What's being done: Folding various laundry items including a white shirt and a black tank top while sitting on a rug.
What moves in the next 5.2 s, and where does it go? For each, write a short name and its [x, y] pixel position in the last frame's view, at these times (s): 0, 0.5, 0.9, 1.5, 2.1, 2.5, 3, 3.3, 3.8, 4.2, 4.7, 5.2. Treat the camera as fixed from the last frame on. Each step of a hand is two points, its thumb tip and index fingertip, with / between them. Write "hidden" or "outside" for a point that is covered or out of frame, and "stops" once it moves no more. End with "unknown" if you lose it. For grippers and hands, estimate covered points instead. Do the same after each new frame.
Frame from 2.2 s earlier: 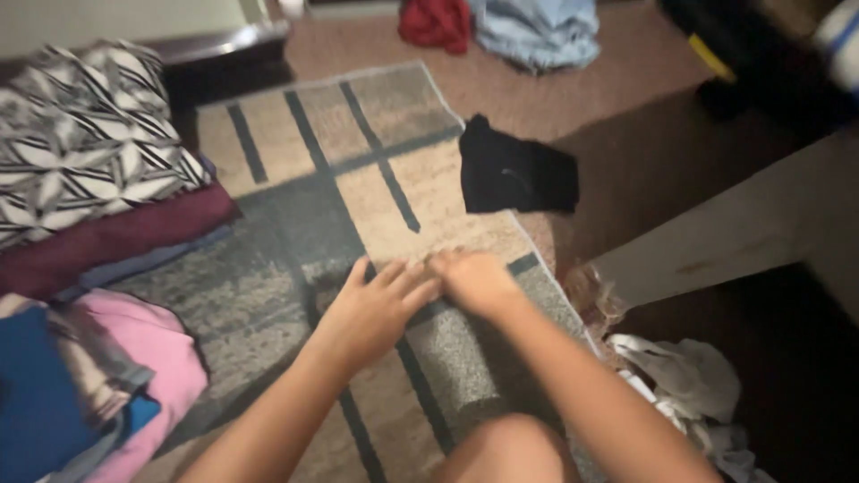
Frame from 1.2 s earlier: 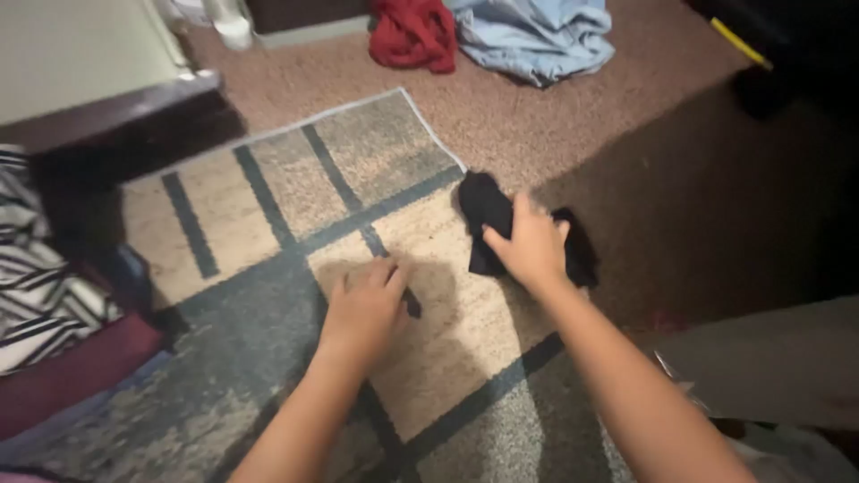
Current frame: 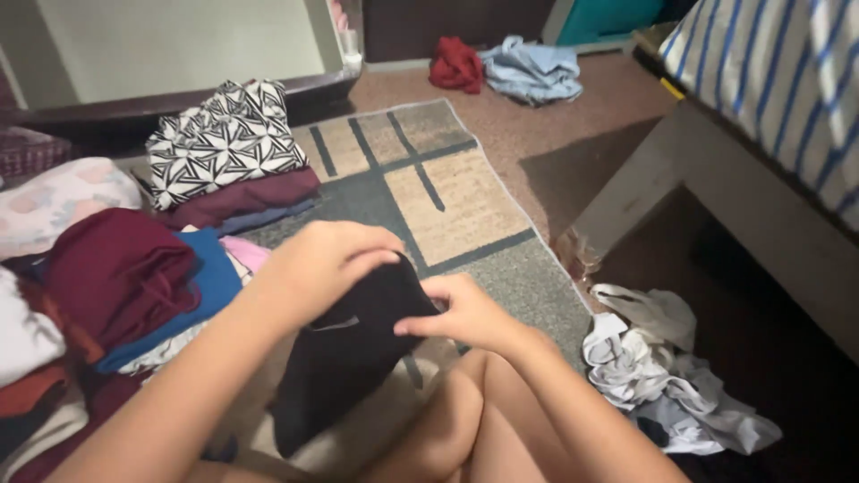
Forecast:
black tank top: [346, 349] [301, 271] [357, 274] [371, 149] [405, 249] [414, 317] [410, 308] [409, 307] [410, 280] [408, 303] [428, 299] [441, 331]
left hand: [386, 264]/[396, 255] [102, 138]/[98, 121] [219, 242]/[183, 214] [236, 64]/[244, 51] [261, 302]/[275, 285] [284, 450]/[296, 449] [319, 370]/[308, 373] [344, 331]/[336, 333] [472, 255]/[504, 240] [457, 289]/[457, 287] [452, 284]/[459, 262] [345, 296]/[344, 274]
right hand: [403, 332]/[400, 313] [487, 262]/[484, 253] [550, 174]/[539, 158] [517, 76]/[501, 51] [551, 272]/[547, 257] [546, 371]/[534, 351] [519, 301]/[530, 312] [505, 315]/[528, 338] [508, 307]/[496, 297] [491, 322]/[504, 286] [486, 265]/[481, 258] [492, 301]/[486, 267]

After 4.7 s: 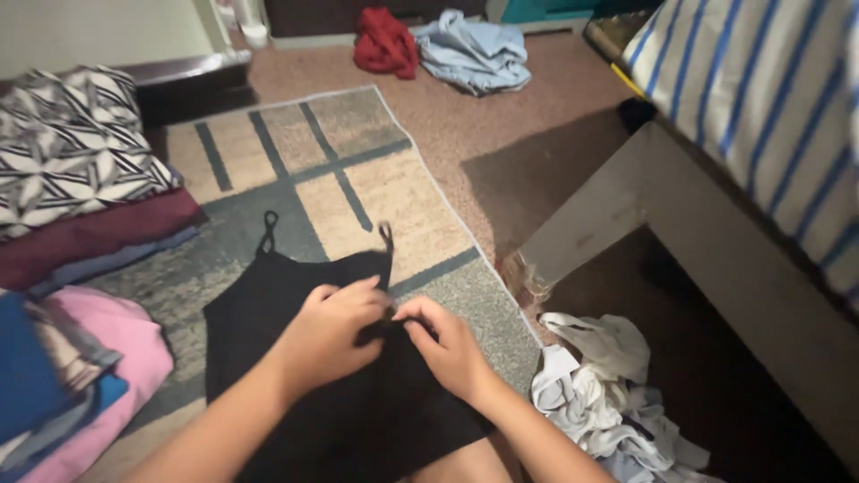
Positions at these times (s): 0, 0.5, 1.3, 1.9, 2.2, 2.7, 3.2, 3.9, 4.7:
black tank top: [336, 382] [342, 448] [229, 472] [230, 474] [191, 460] [166, 469] [176, 472] [304, 385] [303, 226]
left hand: [371, 352]/[380, 323] [204, 410]/[205, 372] [49, 439]/[46, 413] [39, 365]/[23, 339] [51, 411]/[41, 383] [32, 414]/[18, 385] [2, 419]/outside [107, 306]/[85, 275] [159, 279]/[168, 259]
right hand: [413, 327]/[406, 317] [402, 429]/[395, 373] [588, 252]/[561, 223] outside/[818, 479] outside outside unknown

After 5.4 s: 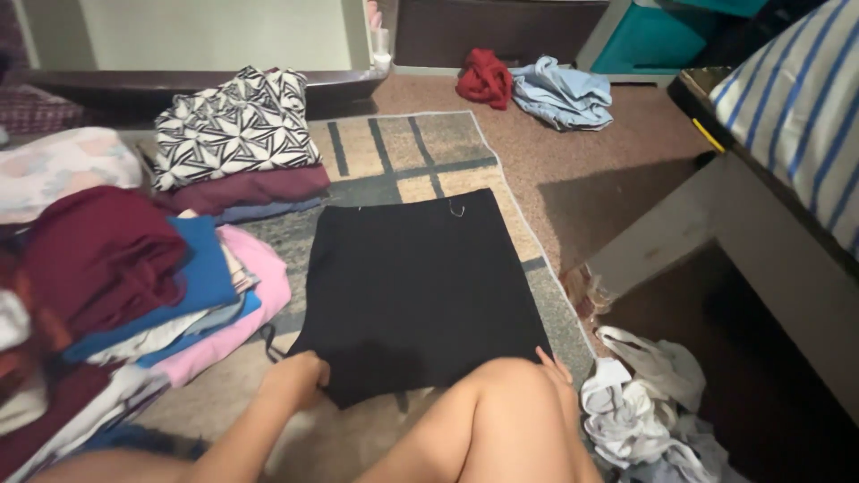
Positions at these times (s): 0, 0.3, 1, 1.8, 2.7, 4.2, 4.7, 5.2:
black tank top: [413, 293] [415, 293] [402, 323] [415, 296] [407, 296] [411, 303] [415, 289] [453, 303]
left hand: [319, 389]/[324, 380] [327, 395]/[325, 386] [463, 387]/[454, 370] [357, 289]/[349, 258] [236, 221]/[217, 217] [384, 400]/[378, 377] [300, 348]/[301, 332] [283, 337]/[289, 315]
right hand: [532, 374]/[532, 358] [549, 362]/[542, 352] [480, 393]/[472, 375] [484, 342]/[485, 327] [484, 332]/[485, 329] [487, 361]/[508, 357] [533, 347]/[531, 335] [607, 357]/[600, 325]

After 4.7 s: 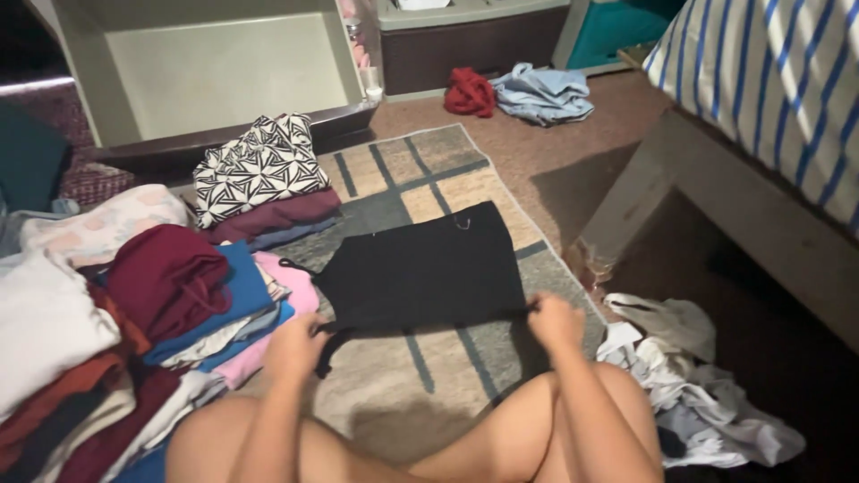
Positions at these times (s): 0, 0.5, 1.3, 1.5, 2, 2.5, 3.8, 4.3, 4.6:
black tank top: [420, 275] [449, 273] [444, 394] [420, 285] [413, 209] [410, 305] [403, 284] stops
left hand: [327, 335]/[326, 323] [309, 318]/[312, 300] [325, 305]/[331, 297] [299, 206]/[311, 204] [277, 230]/[290, 214] [316, 379]/[319, 369] [320, 303]/[328, 292] [320, 287]/[320, 284] [326, 282]/[313, 256]
right hand: [537, 314]/[534, 304] [595, 303]/[585, 276] [580, 286]/[537, 262] [572, 200]/[540, 174] [585, 231]/[557, 210] [528, 353]/[520, 347] [516, 290]/[517, 292] [511, 277]/[509, 272] [504, 275]/[510, 249]

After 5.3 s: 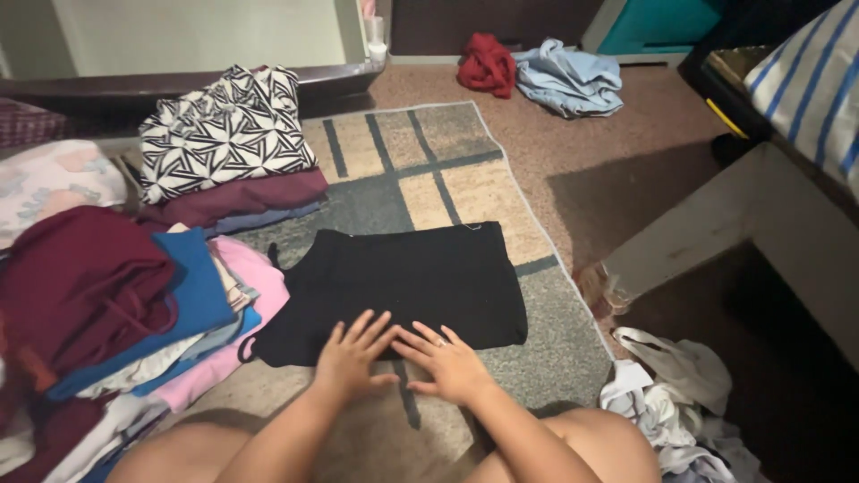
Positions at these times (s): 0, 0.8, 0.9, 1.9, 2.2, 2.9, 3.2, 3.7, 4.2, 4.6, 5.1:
black tank top: [400, 295] [409, 295] [411, 295] [421, 328] [412, 336] [415, 333] [410, 335] [416, 323] [412, 334] [411, 336] [417, 354]
left hand: [396, 382]/[395, 324] [310, 353]/[301, 326] [305, 339]/[301, 326] [310, 379]/[314, 377] [327, 384]/[311, 374] [370, 357]/[368, 335] [356, 292]/[355, 273] [360, 281]/[362, 253] [339, 288]/[334, 267] [332, 279]/[327, 268] [310, 312]/[315, 302]
right hand: [411, 389]/[400, 342] [513, 358]/[517, 318] [514, 356]/[512, 320] [547, 377]/[546, 368] [518, 361]/[516, 360] [473, 340]/[465, 329] [474, 310]/[469, 297] [499, 288]/[482, 250] [500, 287]/[497, 270] [522, 285]/[527, 273] [543, 302]/[545, 292]

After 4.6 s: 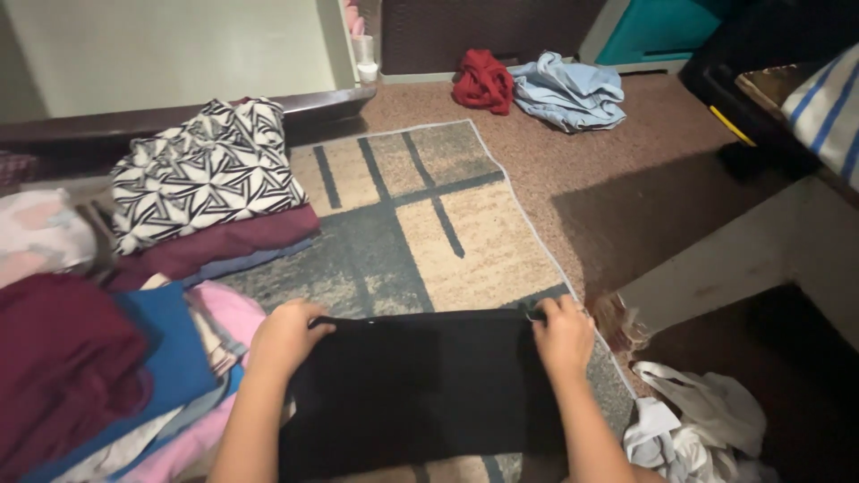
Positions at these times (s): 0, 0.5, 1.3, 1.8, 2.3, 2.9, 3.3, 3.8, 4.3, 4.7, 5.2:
black tank top: [419, 386] [426, 407] [428, 413] [422, 411] [422, 411] [422, 411] [422, 411] [408, 386] [394, 402] [407, 420] [367, 436]
left hand: [331, 329]/[325, 316] [308, 370]/[314, 359] [303, 399]/[299, 384] [420, 399]/[405, 362] [390, 394]/[371, 362] [359, 393]/[327, 363] [351, 405]/[329, 367] [395, 439]/[390, 390] [454, 482]/[455, 418] [450, 436]/[437, 400] [436, 428]/[425, 408]
right hand: [536, 325]/[541, 311] [560, 343]/[561, 333] [568, 384]/[566, 370] [419, 400]/[412, 361] [417, 398]/[426, 352] [490, 369]/[514, 334] [504, 363]/[533, 333] [540, 364]/[556, 359] [509, 372]/[529, 370] [513, 385]/[535, 359] [437, 451]/[431, 398]

